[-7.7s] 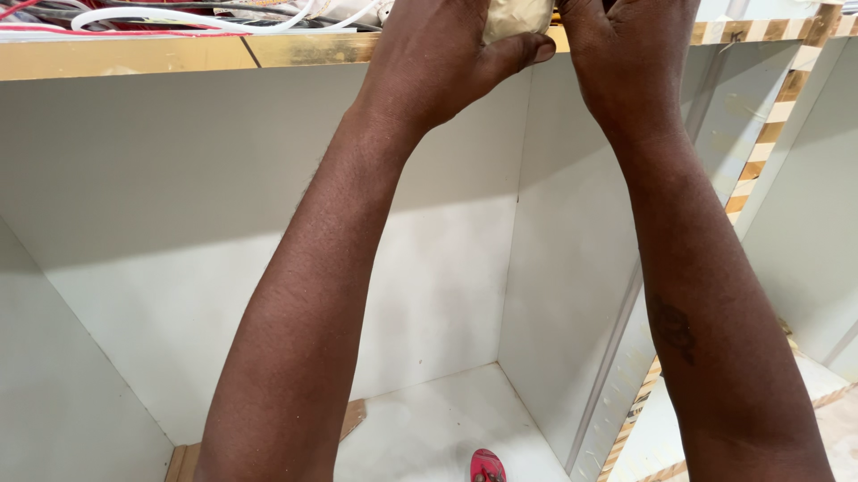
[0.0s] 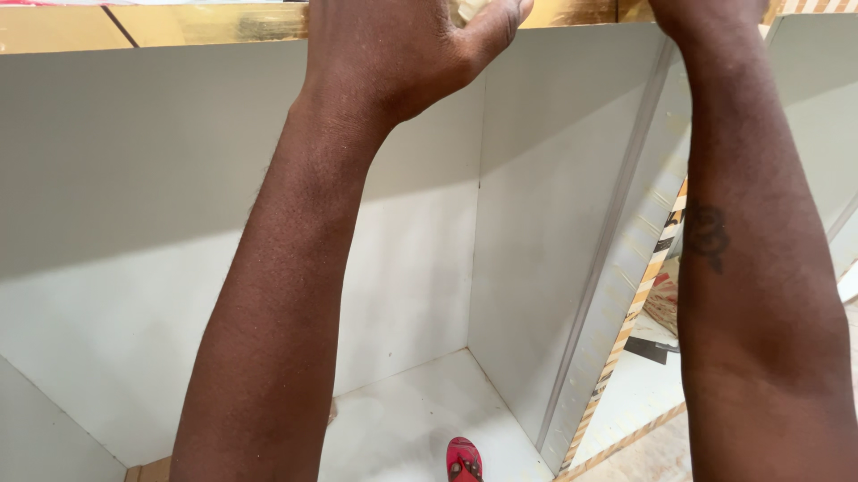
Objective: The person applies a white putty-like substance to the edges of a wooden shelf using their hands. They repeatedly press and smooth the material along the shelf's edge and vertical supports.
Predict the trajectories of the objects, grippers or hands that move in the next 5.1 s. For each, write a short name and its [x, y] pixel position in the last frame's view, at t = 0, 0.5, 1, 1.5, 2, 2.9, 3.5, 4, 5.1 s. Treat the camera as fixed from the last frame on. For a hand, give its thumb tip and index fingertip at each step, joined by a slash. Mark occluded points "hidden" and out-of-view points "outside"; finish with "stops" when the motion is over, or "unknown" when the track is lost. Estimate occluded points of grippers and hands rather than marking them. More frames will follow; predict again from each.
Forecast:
cream ball of masking tape: [468, 9] [496, 7] [469, 56] [381, 370] [365, 453] [370, 476] [351, 472] [339, 471] outside
strip of masking tape: hidden hidden [606, 19] [404, 329] [374, 405] [369, 442] hidden hidden hidden
left hand: [512, 12]/outside [532, 15]/[475, 5] [491, 128]/[470, 38] [433, 411]/[361, 310] outside/[352, 391] outside/[355, 443] outside/[351, 443] outside/[355, 449] [319, 464]/[337, 454]

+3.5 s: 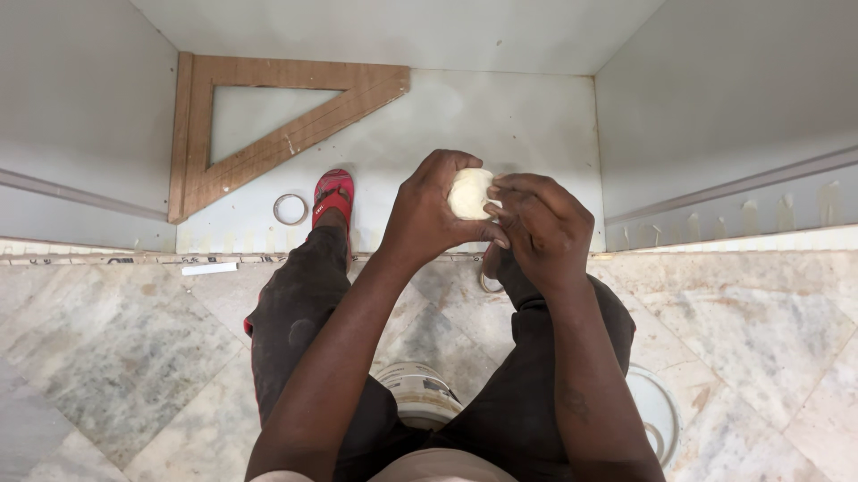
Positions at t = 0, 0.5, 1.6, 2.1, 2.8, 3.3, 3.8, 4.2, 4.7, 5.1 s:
cream ball of masking tape: [472, 194] [460, 188] [448, 203] [618, 251] [705, 343] [709, 371] [666, 374] [694, 369] [656, 323] [673, 273]
left hand: [508, 241]/[474, 164] [492, 221]/[476, 173] [422, 168]/[443, 167] [642, 227]/[623, 143] [704, 296]/[721, 245] [723, 287]/[766, 262] [688, 295]/[742, 293] [689, 287]/[753, 254] [684, 250]/[724, 218] [689, 200]/[722, 173]
right hand: [496, 203]/[500, 197] [483, 218]/[468, 192] [448, 214]/[465, 167] [624, 253]/[642, 197] [706, 369]/[766, 297] [688, 424]/[760, 336] [650, 388]/[698, 327] [688, 387]/[743, 325] [664, 356]/[702, 294] [691, 261]/[733, 233]

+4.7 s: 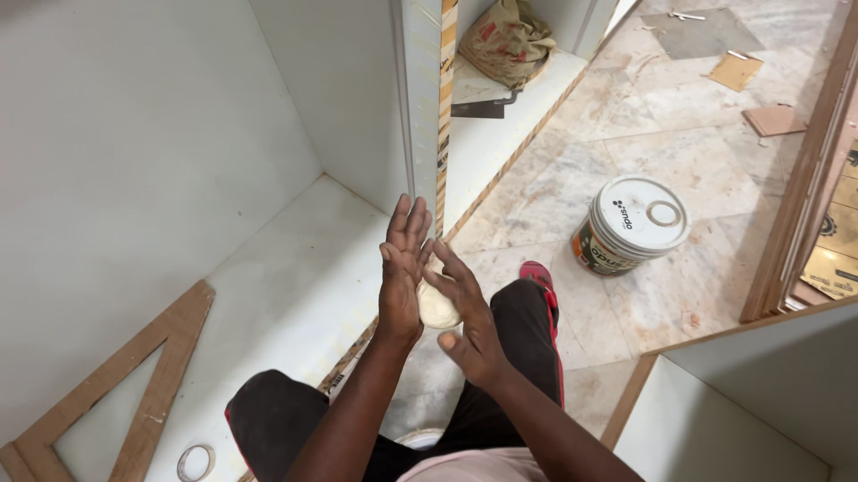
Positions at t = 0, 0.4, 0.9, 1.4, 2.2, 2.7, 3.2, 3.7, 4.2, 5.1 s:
cream ball of masking tape: [438, 297] [429, 253] [393, 170] [397, 104] [409, 46] [448, 136] [471, 201] [456, 117] outside outside
white printed plastic bucket: [421, 439] [421, 439] [421, 439] [466, 226] [447, 215] [472, 238] hidden hidden hidden hidden
left hand: [390, 250]/[414, 199] [375, 216]/[393, 176] [361, 157]/[383, 133] [484, 266]/[479, 232] [461, 224]/[453, 201] [465, 185]/[450, 183] [453, 190]/[452, 184] [431, 106]/[442, 104] outside outside
right hand: [452, 315]/[443, 253] [426, 239]/[431, 200] [364, 124]/[374, 137] [378, 60]/[375, 71] [398, 8]/[388, 11] [441, 104]/[432, 105] [461, 168]/[450, 160] [473, 38]/[470, 8] outside outside

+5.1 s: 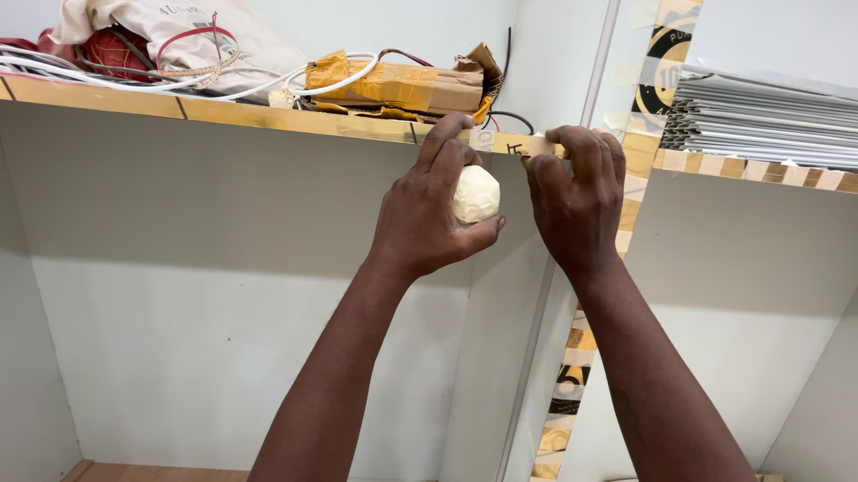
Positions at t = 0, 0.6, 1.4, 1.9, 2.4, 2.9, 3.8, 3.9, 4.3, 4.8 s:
cream ball of masking tape: [475, 194] [471, 182] [463, 86] [489, 105] [490, 105] [491, 107] [490, 107] [492, 108] [493, 99] [497, 100]
strip of masking tape: [539, 145] [550, 139] [545, 135] [574, 83] [538, 45] [531, 77] hidden hidden hidden hidden
left hand: [497, 224]/[471, 165] [500, 210]/[464, 147] [504, 114]/[485, 35] [506, 136]/[488, 61] [517, 144]/[483, 22] [518, 143]/[497, 61] [497, 76]/[490, 66] [497, 75]/[500, 60] [517, 91]/[494, 61] [518, 91]/[494, 65]
right hand: [526, 159]/[542, 165] [563, 124]/[580, 129] [533, 145]/[563, 141] [582, 75]/[583, 91] [560, 42]/[567, 77] [515, 80]/[524, 77] [501, 158]/[514, 136] [503, 160]/[512, 143] [489, 154]/[516, 142] [497, 165]/[503, 169]

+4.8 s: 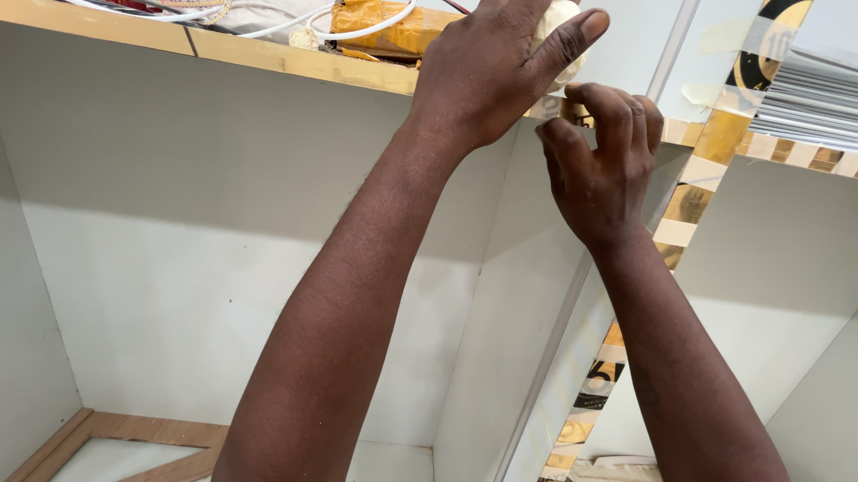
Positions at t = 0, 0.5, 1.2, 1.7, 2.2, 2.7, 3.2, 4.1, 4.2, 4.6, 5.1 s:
cream ball of masking tape: [562, 43] [549, 26] [548, 36] [549, 37] [550, 43] [548, 47] [543, 58] [536, 50] stops
strip of masking tape: [547, 107] [540, 112] [533, 110] [534, 109] [542, 112] hidden hidden [577, 32] [575, 33] [576, 36] [584, 46]
left hand: [595, 32]/outside [560, 5]/outside [552, 10]/[533, 2] [554, 15]/[536, 9] [553, 16]/[539, 4] [556, 14]/outside [559, 98]/[543, 3] [560, 88]/outside [556, 86]/outside [551, 90]/outside [565, 91]/[527, 27]
right hand: [546, 124]/[557, 130] [540, 118]/[558, 130] [522, 128]/[555, 120] [535, 119]/[554, 124] [542, 119]/[559, 130] [575, 54]/[595, 65] outside/[620, 18] [605, 44]/[599, 66] [601, 43]/[598, 68] [602, 46]/[594, 67] [582, 67]/[590, 47]

